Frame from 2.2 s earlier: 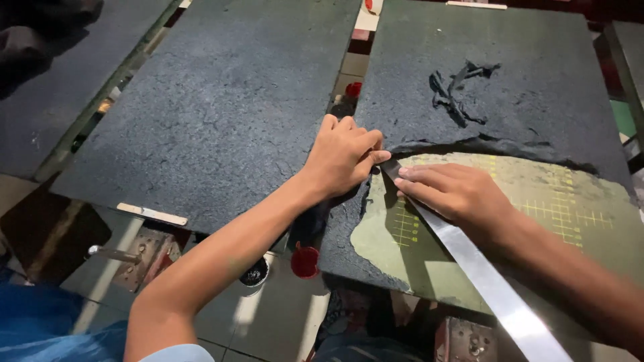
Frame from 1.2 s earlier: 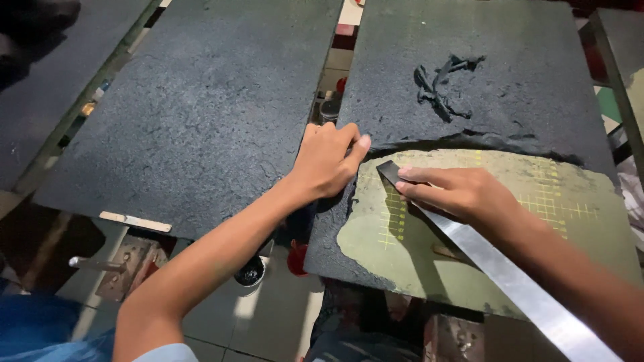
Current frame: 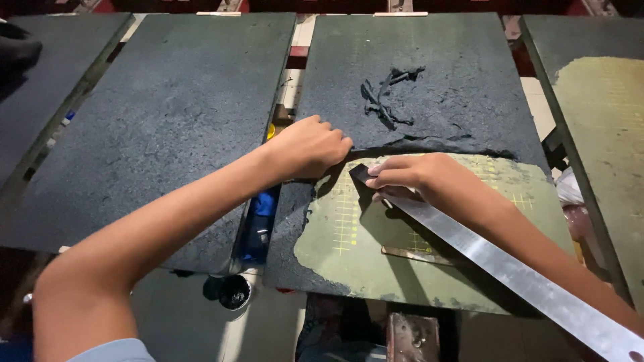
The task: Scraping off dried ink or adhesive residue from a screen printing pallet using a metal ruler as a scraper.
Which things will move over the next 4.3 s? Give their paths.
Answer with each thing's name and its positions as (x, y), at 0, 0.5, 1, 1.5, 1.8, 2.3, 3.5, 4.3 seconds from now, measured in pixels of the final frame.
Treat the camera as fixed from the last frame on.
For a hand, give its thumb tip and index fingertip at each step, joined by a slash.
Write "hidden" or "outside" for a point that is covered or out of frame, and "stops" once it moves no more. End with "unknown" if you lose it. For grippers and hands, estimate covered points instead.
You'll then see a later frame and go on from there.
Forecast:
long metal ruler: (498, 263) (476, 253) (490, 219) (474, 229) (485, 221) (487, 221) (560, 127) outside
rolled strip of dark dried residue: (428, 146) (421, 143) (411, 144) (409, 144) (408, 142) (402, 145) (406, 146) (418, 143)
left hand: (331, 156)/(332, 147) (335, 153)/(329, 145) (339, 156)/(327, 144) (340, 154)/(328, 145) (337, 150)/(326, 145) (343, 151)/(330, 144) (335, 155)/(325, 151) (429, 152)/(424, 140)
right hand: (380, 189)/(378, 193) (368, 192)/(364, 190) (377, 169)/(371, 173) (372, 169)/(372, 172) (392, 163)/(392, 165) (394, 167)/(393, 167) (466, 136)/(464, 127) (477, 142)/(472, 139)

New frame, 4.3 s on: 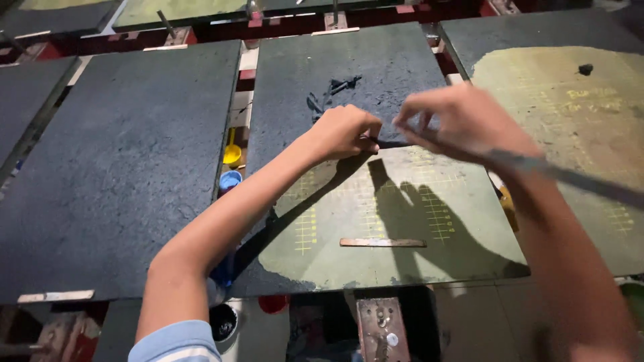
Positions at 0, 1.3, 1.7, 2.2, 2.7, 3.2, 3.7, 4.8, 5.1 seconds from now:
long metal ruler: (538, 168) (482, 223) (495, 203) (477, 208) (468, 212) (520, 207) (534, 230) (547, 239) (519, 241)
rolled strip of dark dried residue: (362, 143) (360, 137) (363, 136) (364, 136) (363, 137) (362, 136) (364, 139) (339, 149) (337, 150)
left hand: (374, 150)/(368, 140) (375, 134)/(371, 137) (374, 134)/(371, 135) (374, 134)/(372, 135) (377, 131)/(365, 138) (377, 129)/(365, 139) (386, 107)/(374, 125) (409, 142)/(403, 140) (405, 138)/(406, 138)
right hand: (404, 134)/(400, 131) (398, 174)/(392, 169) (411, 169)/(406, 161) (378, 172)/(372, 164) (370, 173)/(360, 166) (452, 167)/(436, 155) (453, 187)/(441, 168) (440, 168)/(433, 170) (419, 173)/(413, 170)

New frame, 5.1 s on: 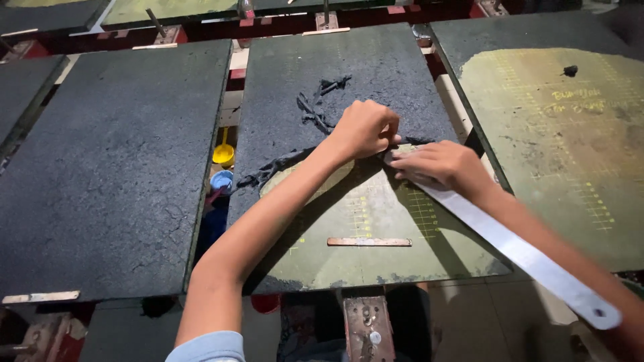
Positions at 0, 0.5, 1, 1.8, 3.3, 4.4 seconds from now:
long metal ruler: (498, 237) (513, 195) (508, 198) (523, 191) (511, 163) (530, 203)
right hand: (403, 172)/(396, 168) (432, 163)/(418, 150) (424, 162)/(411, 153) (439, 163)/(428, 149) (457, 154)/(436, 143) (431, 175)/(416, 161)

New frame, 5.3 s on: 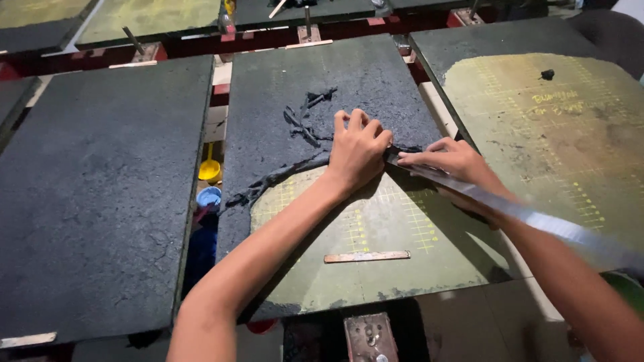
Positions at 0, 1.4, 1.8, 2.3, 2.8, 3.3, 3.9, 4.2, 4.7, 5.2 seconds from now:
long metal ruler: (513, 209) (550, 172) (578, 167) (513, 162) (565, 188) (550, 176) (542, 170) (537, 179) (545, 161) (555, 158)
left hand: (377, 140)/(382, 142) (401, 141)/(383, 139) (409, 102)/(414, 112) (423, 156)/(413, 147) (425, 147)/(414, 140) (425, 143)/(406, 149) (425, 142)/(409, 142) (425, 142)/(410, 140) (433, 139)/(410, 137) (459, 171)/(440, 149)
right hand: (422, 176)/(407, 163) (453, 132)/(452, 124) (498, 104)/(496, 99) (462, 126)/(459, 116) (462, 160)/(460, 152) (446, 170)/(434, 162) (451, 164)/(444, 159) (440, 173)/(432, 162) (459, 156)/(459, 163) (516, 119)/(495, 143)

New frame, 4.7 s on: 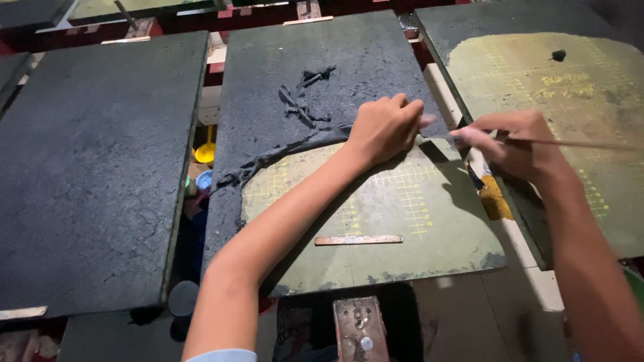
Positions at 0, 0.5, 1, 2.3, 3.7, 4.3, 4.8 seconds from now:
long metal ruler: (548, 142) (559, 138) (541, 146) (360, 160) (329, 133) (336, 192) (354, 220)
left hand: (432, 119)/(408, 116) (456, 151)/(437, 128) unknown
right hand: (458, 136)/(457, 144) (519, 96)/(496, 122) (497, 103)/(476, 103) (278, 211)/(278, 211) (287, 184)/(290, 178) (302, 217)/(276, 196) (332, 190)/(290, 195)

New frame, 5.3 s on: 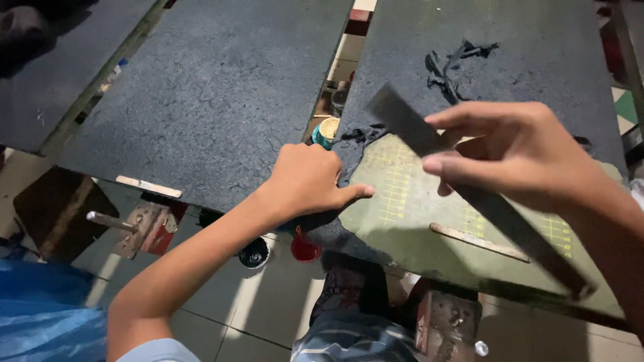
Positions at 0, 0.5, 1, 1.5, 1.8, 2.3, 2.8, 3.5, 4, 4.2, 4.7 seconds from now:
long metal ruler: (478, 193) (510, 155) (485, 146) (478, 128) (466, 138) (474, 129) (491, 117) (536, 109) (532, 113) (522, 117) (483, 121)
left hand: (375, 191)/(315, 189) (360, 179)/(338, 185) (354, 179)/(323, 180) (354, 179)/(321, 182) (355, 177)/(324, 184) (356, 175)/(324, 182) (355, 182)/(329, 180) (381, 170)/(337, 166) (365, 156)/(336, 166) (364, 156)/(336, 166) (357, 150)/(337, 167)
right hand: (431, 176)/(421, 128) (408, 182)/(411, 166) (375, 200)/(387, 186) (374, 188)/(387, 179) (373, 198)/(383, 186) (376, 189)/(388, 178) (388, 164)/(399, 157) (422, 132)/(441, 120) (415, 138)/(430, 130) (410, 152)/(422, 140) (378, 175)/(394, 166)

